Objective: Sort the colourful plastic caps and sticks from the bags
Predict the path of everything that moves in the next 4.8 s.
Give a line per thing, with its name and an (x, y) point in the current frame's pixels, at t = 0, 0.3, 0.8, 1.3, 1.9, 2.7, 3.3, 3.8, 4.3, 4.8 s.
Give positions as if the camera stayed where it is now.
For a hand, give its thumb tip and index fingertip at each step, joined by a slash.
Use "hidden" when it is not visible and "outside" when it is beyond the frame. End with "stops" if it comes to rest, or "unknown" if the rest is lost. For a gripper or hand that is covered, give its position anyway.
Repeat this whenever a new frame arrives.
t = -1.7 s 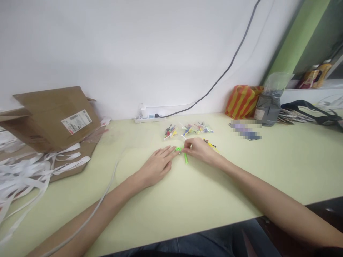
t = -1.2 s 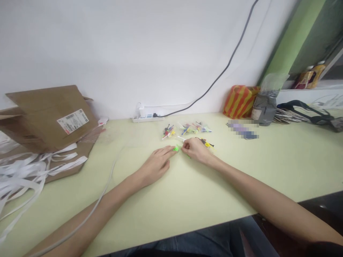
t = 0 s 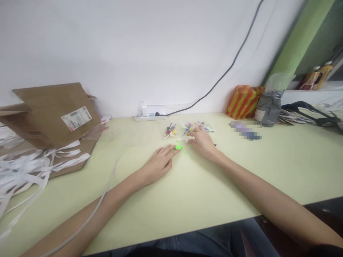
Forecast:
white plastic cap: (188, 138) (186, 136) (171, 150) (173, 152) (172, 154) (172, 154) (171, 154) (171, 154) (172, 153) (168, 150)
white plastic stick: (182, 138) (181, 134) (179, 140) (176, 153) (189, 143) (186, 146) (185, 146) (186, 149) stops
left hand: (171, 161)/(182, 150) (171, 160)/(180, 146) (174, 152)/(171, 155) (176, 155)/(175, 159) (174, 156)/(170, 158) (174, 157)/(174, 157) (174, 156)/(176, 153) (174, 156)/(171, 158) (174, 156)/(172, 157) (174, 152)/(175, 145)
right hand: (189, 140)/(187, 138) (187, 139)/(186, 138) (172, 154)/(173, 154) (174, 152)/(176, 152) (188, 143)/(188, 144) (189, 144)/(188, 146) (189, 144)/(185, 146) (190, 146)/(187, 149) (185, 143)/(181, 144) (170, 148)/(170, 148)

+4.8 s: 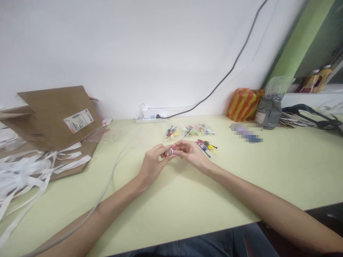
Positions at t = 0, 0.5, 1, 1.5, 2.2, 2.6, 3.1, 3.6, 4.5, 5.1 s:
white plastic cap: (170, 152) (187, 139) (188, 145) (188, 149) hidden hidden hidden hidden hidden (190, 150)
red plastic cap: (200, 142) hidden hidden hidden hidden hidden hidden hidden (180, 141) (172, 148)
red plastic stick: hidden hidden hidden hidden hidden hidden hidden hidden (179, 134) (174, 149)
left hand: (175, 155)/(176, 148) (178, 159)/(179, 141) (178, 163)/(181, 150) (174, 159)/(179, 150) (176, 161)/(182, 152) (175, 161)/(182, 152) (176, 161)/(184, 152) (176, 162)/(185, 154) (177, 156)/(180, 144) (175, 151)/(175, 144)
right hand: (172, 151)/(172, 150) (188, 139)/(186, 141) (189, 144)/(186, 147) (192, 148)/(190, 150) (185, 150)/(184, 151) (183, 151)/(183, 153) (187, 149)/(186, 149) (191, 150)/(191, 150) (180, 143)/(182, 143) (177, 147)/(175, 142)

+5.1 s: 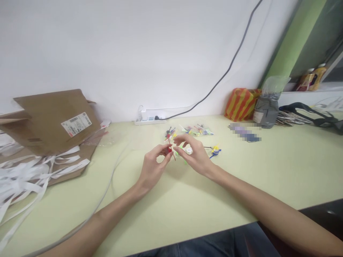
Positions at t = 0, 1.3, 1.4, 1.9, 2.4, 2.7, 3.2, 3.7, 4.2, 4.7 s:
red plastic cap: (170, 149) (163, 151) (164, 151) (165, 152) (165, 153) (165, 152) (167, 151) (168, 151) stops
red plastic stick: (172, 151) (190, 138) (193, 144) (184, 145) (185, 147) (184, 149) (183, 147) (185, 149) (185, 154) (186, 155)
left hand: (173, 152)/(174, 145) (169, 152)/(168, 151) (169, 152)/(169, 152) (167, 151)/(175, 145) (166, 151)/(175, 145) (167, 151)/(175, 145) (168, 152)/(175, 147) (171, 155)/(170, 150) stops
right hand: (175, 149)/(173, 144) (187, 139)/(192, 145) (190, 141)/(193, 145) (180, 143)/(185, 147) (187, 146)/(183, 148) (187, 147)/(181, 149) (184, 148)/(182, 150) (185, 148)/(185, 149) stops

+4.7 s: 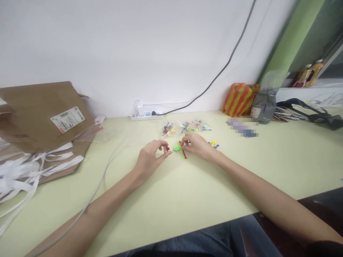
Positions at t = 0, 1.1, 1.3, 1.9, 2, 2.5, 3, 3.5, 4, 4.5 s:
red plastic cap: (168, 148) (188, 137) (177, 138) (174, 143) stops
black plastic cap: hidden hidden hidden hidden hidden (198, 142) (172, 147) (172, 150) (155, 145) (161, 146)
black plastic stick: hidden (194, 142) (194, 142) (194, 142) (194, 142) (193, 141) (175, 150) (178, 155) (190, 140) (182, 148)
left hand: (171, 152)/(168, 148) (164, 150)/(168, 141) (163, 150)/(168, 140) (162, 150)/(169, 141) (162, 150)/(168, 140) (162, 150)/(168, 139) (175, 153)/(174, 147) (176, 153)/(172, 157) (160, 145)/(159, 151) (166, 146)/(164, 151)
right hand: (182, 146)/(183, 148) (190, 136)/(187, 139) (179, 138)/(176, 140) (178, 139)/(174, 140) (184, 135)/(180, 135) (195, 142)/(198, 142) (172, 142)/(176, 146) (171, 144)/(177, 149) (184, 129)/(188, 137) (179, 140)/(185, 145)

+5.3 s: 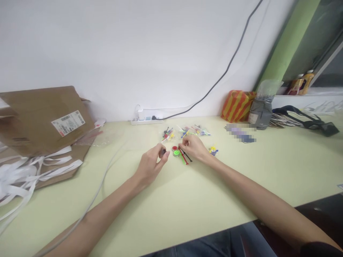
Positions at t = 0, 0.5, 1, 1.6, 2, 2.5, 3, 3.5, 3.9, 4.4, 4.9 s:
black plastic cap: (163, 151) (169, 153) (189, 141) (186, 147) stops
blue plastic cap: (213, 153) (213, 153) (213, 153) (213, 153) (209, 149) (182, 132) (167, 146) (169, 150) (166, 157) (162, 165) (158, 173)
blue plastic stick: (209, 157) (209, 157) (209, 157) (209, 157) (205, 146) (181, 132) (176, 137) (171, 143) (170, 146) (183, 146) (185, 156)
left hand: (168, 152)/(166, 155) (175, 158)/(166, 153) (169, 156)/(170, 146) (171, 161)/(174, 150) (157, 155)/(169, 143) (167, 157)/(175, 144) (169, 154)/(173, 143) (170, 154)/(172, 142) (169, 156)/(170, 160) (160, 150)/(164, 154) (170, 171)/(160, 172)
right hand: (181, 144)/(186, 148) (169, 154)/(170, 155) (190, 143)/(190, 143) (200, 140)/(191, 139) (214, 155)/(207, 151) (184, 137)/(182, 132) (171, 150)/(167, 151) (172, 153)/(167, 146) (169, 156)/(170, 157) (183, 136)/(189, 146) (179, 145)/(187, 151)

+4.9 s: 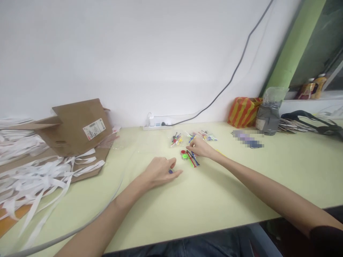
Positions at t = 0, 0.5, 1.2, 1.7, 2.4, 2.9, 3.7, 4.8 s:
blue plastic cap: (170, 171) (174, 157) (173, 163) (186, 157) (187, 161) (187, 161) hidden hidden
yellow plastic cap with stick: (223, 157) (223, 157) (223, 157) (223, 157) (223, 157) (212, 150) (179, 156) (187, 162)
left hand: (179, 171)/(171, 172) (178, 160)/(175, 157) (176, 165)/(182, 152) (172, 158)/(176, 143) (168, 161)/(181, 151) (171, 159)/(183, 153) (181, 160)/(180, 164) (186, 169)/(184, 171)
right hand: (187, 148)/(195, 154) (176, 158)/(175, 160) (178, 163)/(177, 164) (189, 157)/(190, 160) (189, 159)/(186, 159) (216, 153)/(216, 153) (181, 157)/(182, 157) (188, 164)/(189, 163)

